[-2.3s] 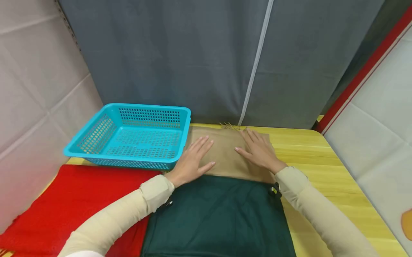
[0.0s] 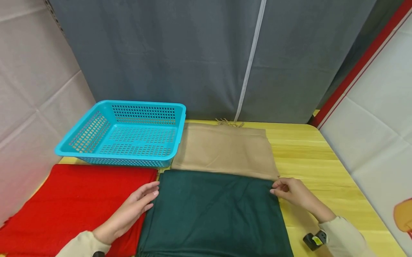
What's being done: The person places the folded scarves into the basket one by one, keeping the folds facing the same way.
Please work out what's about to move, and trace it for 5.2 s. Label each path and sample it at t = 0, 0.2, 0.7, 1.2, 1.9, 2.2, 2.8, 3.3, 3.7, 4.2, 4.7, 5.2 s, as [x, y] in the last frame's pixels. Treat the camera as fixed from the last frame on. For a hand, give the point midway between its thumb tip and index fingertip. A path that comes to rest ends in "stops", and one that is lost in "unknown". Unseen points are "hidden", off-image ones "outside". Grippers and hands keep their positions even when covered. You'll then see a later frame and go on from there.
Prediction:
left hand: [157, 189] [158, 189] [157, 191] [158, 195] [161, 200] [166, 201] [168, 202] [173, 202] [172, 200] [170, 202] stops
right hand: [273, 192] [275, 197] [278, 196] [281, 198] [274, 204] [265, 207] [265, 207] [264, 205] [267, 201] [267, 207] [262, 203] [262, 205]

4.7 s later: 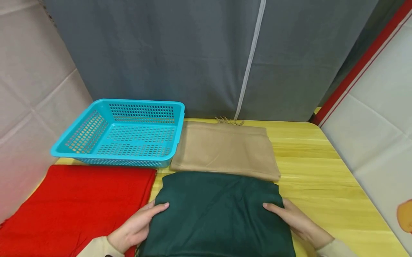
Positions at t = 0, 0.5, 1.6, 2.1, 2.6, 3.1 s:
dark green folded scarf: [218, 216] [217, 217] [219, 217] [217, 215] [208, 202] [198, 187]
left hand: [169, 202] [168, 204] [161, 202] [156, 201] [141, 191] [126, 176]
right hand: [263, 203] [263, 205] [268, 202] [268, 200] [265, 190] [259, 174]

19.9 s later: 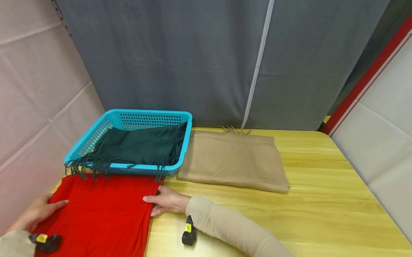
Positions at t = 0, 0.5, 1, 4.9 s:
red folded scarf: [97, 217] [98, 219] [104, 220] [136, 219]
right hand: [148, 196] [147, 201] [155, 206] [190, 194]

